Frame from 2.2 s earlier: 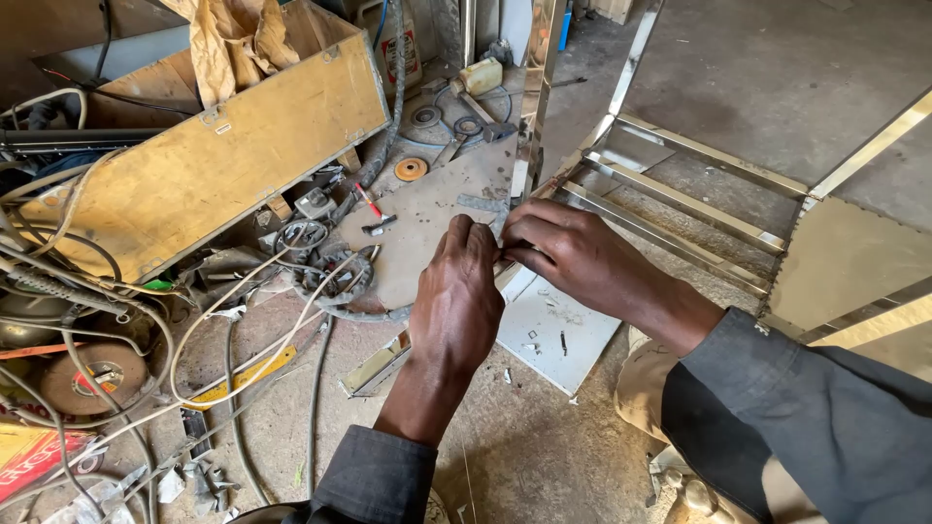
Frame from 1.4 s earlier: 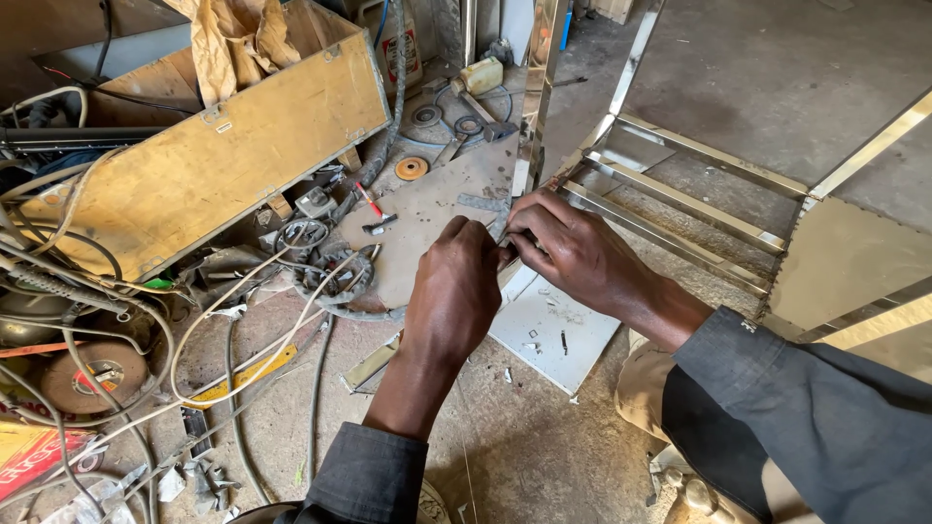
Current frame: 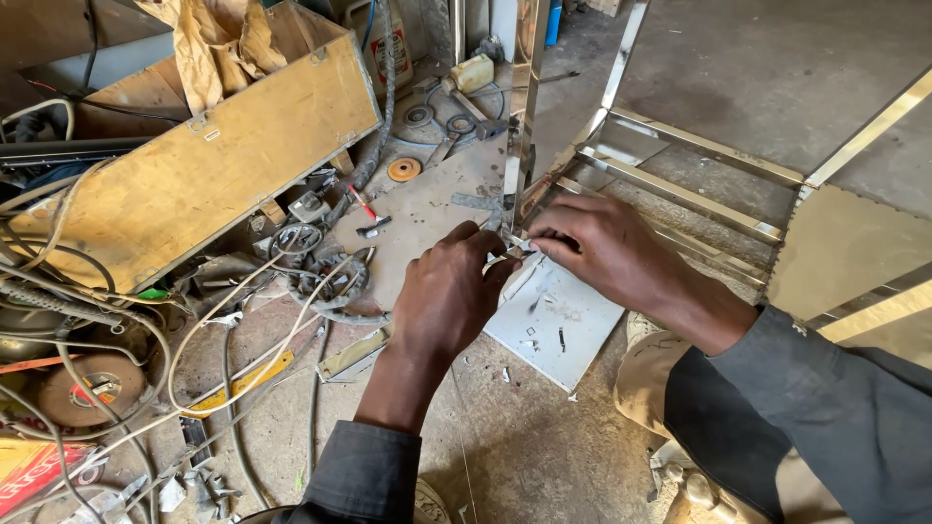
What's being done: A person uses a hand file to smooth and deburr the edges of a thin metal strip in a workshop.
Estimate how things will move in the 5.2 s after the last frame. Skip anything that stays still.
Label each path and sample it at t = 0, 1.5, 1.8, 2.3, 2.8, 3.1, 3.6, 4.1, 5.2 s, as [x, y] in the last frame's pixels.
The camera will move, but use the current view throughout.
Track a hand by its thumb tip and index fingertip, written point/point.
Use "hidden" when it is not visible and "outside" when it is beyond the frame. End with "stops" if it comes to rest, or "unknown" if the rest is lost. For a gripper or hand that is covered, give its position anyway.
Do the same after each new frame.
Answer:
small thin metal file blade: hidden hidden hidden hidden [562, 237] [556, 216] [559, 224] [562, 232] [540, 241]
right hand: [543, 244]/[530, 235] [547, 224]/[547, 218] [545, 232]/[528, 219] [541, 236]/[529, 225] [541, 240]/[527, 229] [564, 224]/[558, 214] [546, 234]/[545, 230] [547, 234]/[545, 232] [554, 227]/[561, 229]

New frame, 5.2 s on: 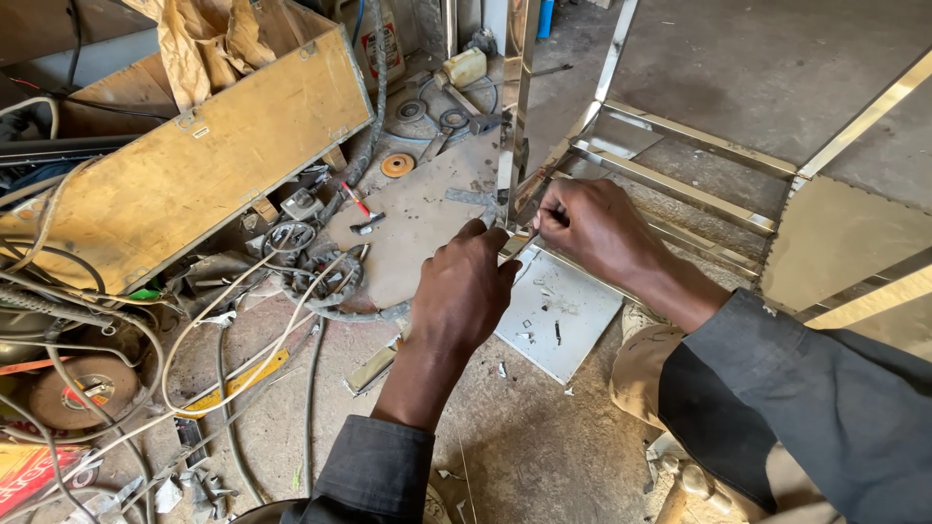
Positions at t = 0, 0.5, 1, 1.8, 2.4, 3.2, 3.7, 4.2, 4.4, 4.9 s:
metal sheet panel with a thin strip edge: [492, 288] [472, 288] [420, 308] [474, 280] [484, 273] [482, 274] [476, 271] stops
small thin metal file blade: [533, 234] [520, 232] [505, 228] hidden hidden hidden [470, 213] [469, 209] hidden hidden
left hand: [512, 269]/[505, 249] [499, 267]/[495, 247] [361, 343]/[357, 314] [511, 230]/[500, 216] [469, 215]/[492, 190] [471, 202]/[494, 187] [441, 200]/[455, 188] [451, 203]/[468, 196] [445, 207]/[461, 206] [441, 202]/[453, 208]
right hand: [547, 221]/[553, 222] [508, 258]/[486, 238] [505, 240]/[489, 229] [502, 213]/[494, 206] [499, 193]/[491, 195] [494, 198]/[481, 198] [486, 205]/[474, 203] [468, 203]/[464, 204] stops

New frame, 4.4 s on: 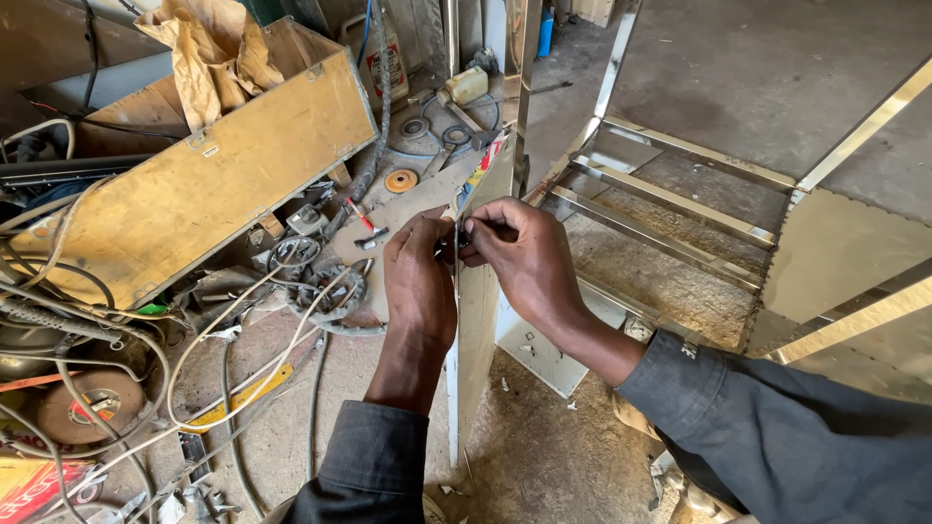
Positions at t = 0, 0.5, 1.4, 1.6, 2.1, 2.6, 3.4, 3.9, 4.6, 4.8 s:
metal sheet panel with a thin strip edge: [478, 291] [475, 294] [444, 299] [438, 301] [436, 300] [439, 294] [439, 292] [437, 296] [437, 293] [449, 300]
left hand: [448, 228]/[463, 227] [443, 224]/[455, 230] [397, 224]/[407, 233] [386, 232]/[397, 237] [382, 229]/[388, 236] [384, 233]/[398, 228] [394, 234]/[413, 227] [390, 241]/[407, 233] [409, 237]/[427, 229] [436, 242]/[451, 236]
right hand: [470, 225]/[465, 226] [472, 230]/[462, 223] [415, 231]/[412, 228] [412, 236]/[421, 238] [407, 237]/[407, 228] [431, 232]/[425, 232] [417, 243]/[418, 235] [422, 238]/[421, 233] [421, 244]/[428, 225] [439, 236]/[447, 229]

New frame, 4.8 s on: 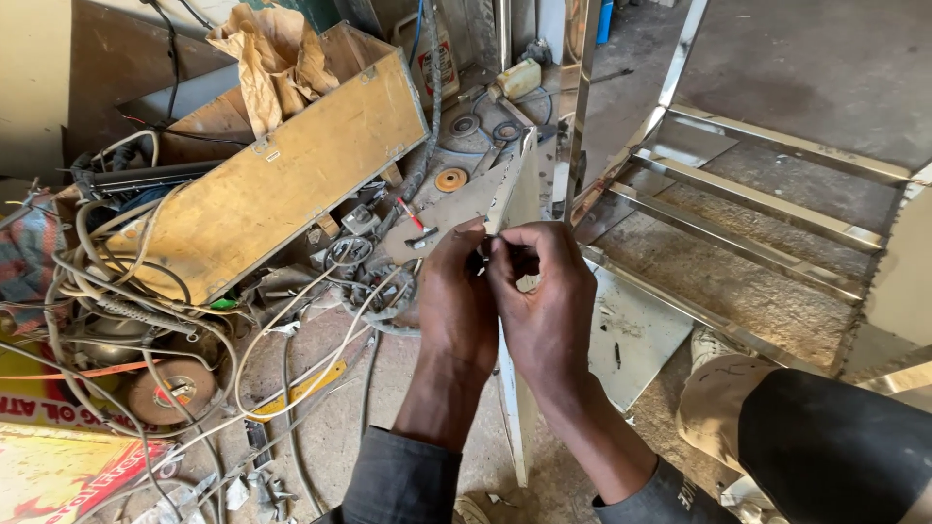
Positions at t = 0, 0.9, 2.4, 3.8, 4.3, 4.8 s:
metal sheet panel with a thin strip edge: [507, 313] [542, 303] [523, 307] [539, 296] stops
left hand: [493, 250]/[509, 243] [564, 243]/[568, 251] [504, 196]/[519, 211] [546, 182]/[554, 199] [540, 180]/[553, 194] [520, 180]/[533, 191]
right hand: [497, 245]/[506, 238] [551, 253]/[550, 252] [566, 238]/[544, 225] [560, 212]/[564, 213] [556, 218]/[555, 212] [577, 238]/[574, 231]

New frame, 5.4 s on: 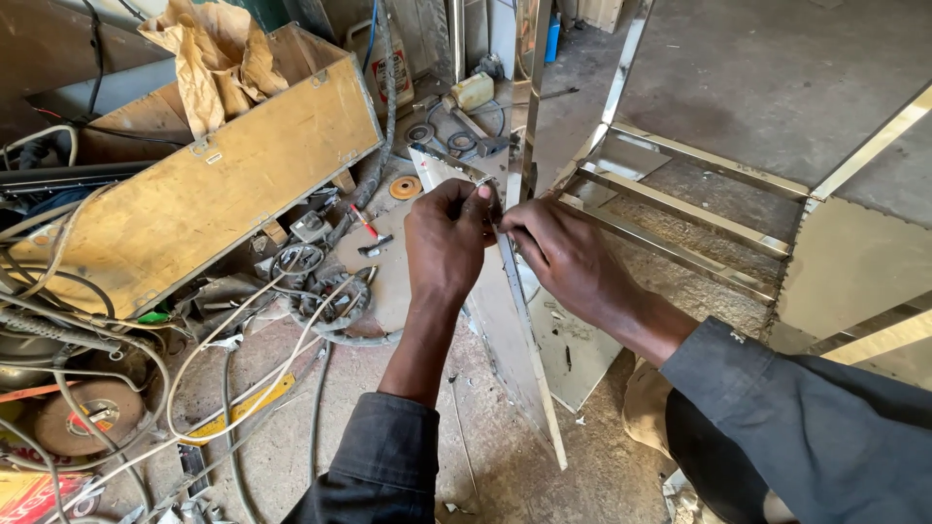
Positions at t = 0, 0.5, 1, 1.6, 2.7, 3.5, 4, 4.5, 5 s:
small thin metal file blade: hidden hidden hidden hidden hidden hidden [526, 215] [521, 222] [518, 234]
right hand: [514, 237]/[503, 224] [525, 228]/[506, 218] [532, 225]/[512, 216] [537, 216]/[517, 210] [533, 223]/[516, 221] [537, 221]/[519, 225] [523, 227]/[514, 209] [514, 231]/[519, 208] [531, 235]/[523, 218]

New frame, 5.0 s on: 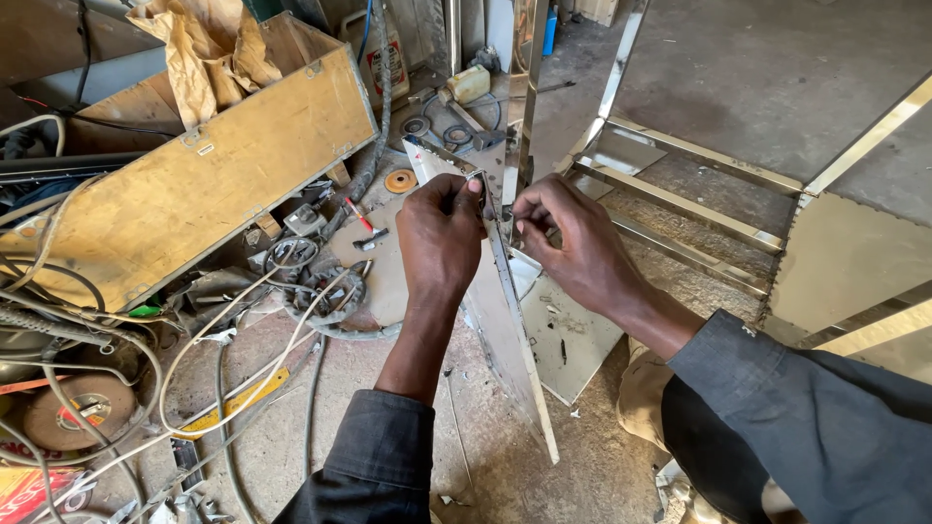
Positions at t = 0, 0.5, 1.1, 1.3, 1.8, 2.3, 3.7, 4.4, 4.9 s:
left hand: [469, 182]/[483, 195] [483, 185]/[498, 198] [494, 185]/[508, 196] [502, 198]/[502, 203] [505, 195]/[503, 204] [478, 188]/[477, 200] stops
right hand: [527, 227]/[518, 210] [509, 222]/[511, 222] [517, 230]/[517, 225] [506, 233]/[511, 228] [522, 233]/[518, 233] [529, 246]/[524, 233] [504, 240]/[501, 233] [519, 233]/[509, 233] [523, 234]/[513, 231]

